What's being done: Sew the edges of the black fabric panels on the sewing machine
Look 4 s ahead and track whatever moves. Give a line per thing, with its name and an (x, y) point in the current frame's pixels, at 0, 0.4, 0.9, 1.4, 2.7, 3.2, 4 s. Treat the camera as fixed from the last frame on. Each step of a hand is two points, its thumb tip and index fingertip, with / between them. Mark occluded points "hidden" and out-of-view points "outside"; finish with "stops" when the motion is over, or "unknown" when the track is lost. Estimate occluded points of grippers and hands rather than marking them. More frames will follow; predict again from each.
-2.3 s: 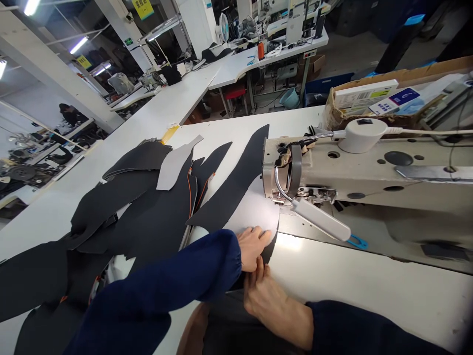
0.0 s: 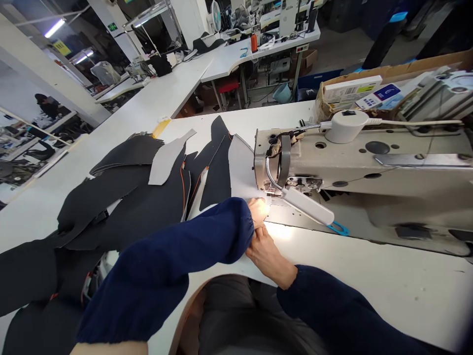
grey-backed curved fabric panel: (244, 176) (241, 170) (239, 169) (239, 165) (237, 163) (240, 160) hidden
blue thread snips: (335, 227) (335, 227) (335, 227) (335, 227) (335, 227) (335, 227) (319, 204)
left hand: (260, 218)/(261, 215) (265, 210)/(265, 211) (264, 211)/(267, 209) (262, 217)/(264, 205) (265, 211)/(266, 207) (266, 205)/(267, 197) unknown
right hand: (252, 240)/(249, 238) (252, 231)/(253, 226) (253, 230)/(258, 217) (263, 218)/(263, 208) (277, 219)/(271, 216) (278, 218)/(271, 215) (318, 221)/(313, 202)

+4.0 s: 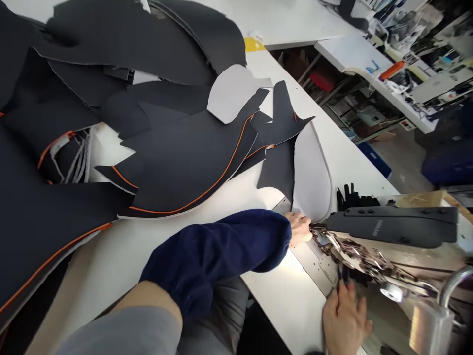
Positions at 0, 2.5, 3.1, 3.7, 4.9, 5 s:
black fabric panel with orange piping: (185, 163) (268, 203) (271, 185) (242, 184) (248, 189) (248, 190)
grey-backed curved fabric panel: hidden (193, 78) (216, 256) (218, 273) (238, 269) (239, 269)
blue thread snips: (347, 286) hidden (349, 305) stops
right hand: (331, 293)/(340, 277) (260, 249)/(255, 230) (226, 279)/(232, 259) (237, 281)/(227, 269) (235, 295)/(232, 279) (236, 296)/(234, 280)

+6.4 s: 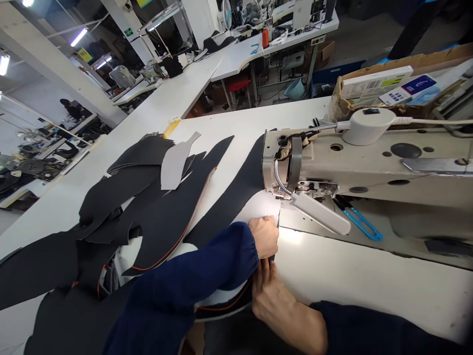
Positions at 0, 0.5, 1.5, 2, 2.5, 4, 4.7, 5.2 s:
black fabric panel with orange piping: (233, 202) (232, 195) (233, 183) (230, 178) (228, 176) (222, 184) stops
grey-backed curved fabric panel: (253, 217) (254, 209) (255, 203) (254, 193) (253, 184) (247, 173) stops
left hand: (272, 239)/(272, 224) (272, 235)/(272, 229) (263, 242)/(269, 230) (262, 233)/(269, 223) (267, 225)/(273, 216) (276, 216)/(276, 213) (258, 227)/(268, 226) (265, 224)/(271, 215)
right hand: (256, 293)/(252, 270) (258, 285)/(254, 269) (256, 272)/(254, 273) (255, 259)/(252, 254) (258, 254)/(252, 257) (267, 236)/(262, 226) (269, 232)/(265, 225) (279, 230)/(270, 222)

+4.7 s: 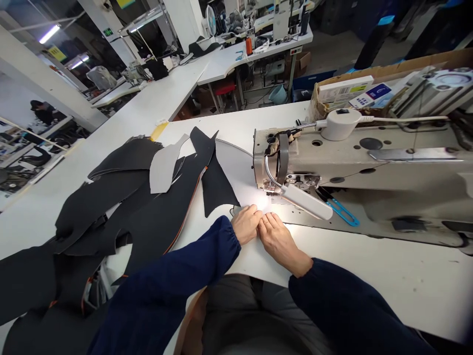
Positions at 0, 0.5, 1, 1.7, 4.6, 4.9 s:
black fabric panel with orange piping: (157, 221) (157, 221) (157, 221) (157, 221) (207, 222) (206, 224)
left hand: (252, 222)/(261, 221) (258, 219)/(263, 211) (260, 221)/(264, 216) (264, 205)/(266, 196) (140, 204)/(143, 198) (118, 190)/(129, 184)
right hand: (262, 226)/(258, 220) (272, 224)/(262, 217) (272, 222)/(266, 217) (282, 214)/(275, 208) (242, 241)/(218, 233) (233, 257)/(217, 235)

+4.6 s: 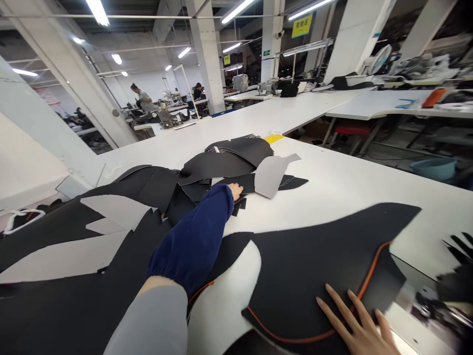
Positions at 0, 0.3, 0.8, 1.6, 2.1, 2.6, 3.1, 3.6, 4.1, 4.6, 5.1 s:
black fabric panel with orange piping: (314, 276) (311, 277) (335, 251) (352, 277) (356, 279) (353, 281) (357, 278) (358, 267) (360, 258) (372, 252) (374, 247)
grey-backed curved fabric panel: (238, 186) (260, 191) (291, 315) outside outside outside (363, 322) (373, 308) (377, 297) (389, 289) (393, 279)
left hand: (239, 196)/(242, 191) (252, 181)/(256, 181) (341, 292)/(338, 265) (403, 338)/(401, 323) (421, 348)/(418, 329) outside/(405, 341) outside outside outside/(402, 352) (382, 354)/(401, 345) (395, 354)/(396, 340)
right hand: (338, 338)/(317, 300) (321, 346)/(313, 300) outside/(304, 352) outside outside outside outside outside outside outside outside

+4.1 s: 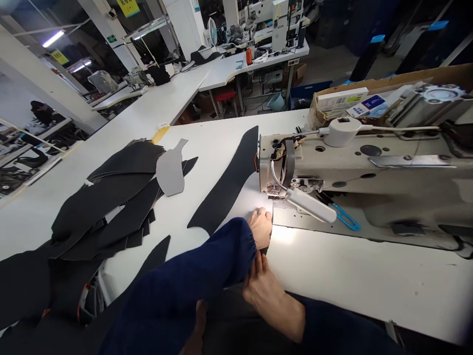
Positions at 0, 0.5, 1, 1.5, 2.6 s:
black fabric panel with orange piping: (225, 191) (226, 184) (225, 179) (222, 177) (216, 181)
grey-backed curved fabric panel: (250, 204) (250, 196) (249, 188) (247, 179) (241, 176)
left hand: (265, 234)/(267, 222) (258, 234)/(265, 220) (262, 229)/(263, 219) (263, 220)/(265, 218) (266, 217)/(267, 212)
right hand: (247, 281)/(246, 266) (250, 263)/(246, 252) (255, 254)/(250, 257) (255, 247)/(252, 247) (264, 236)/(258, 226)

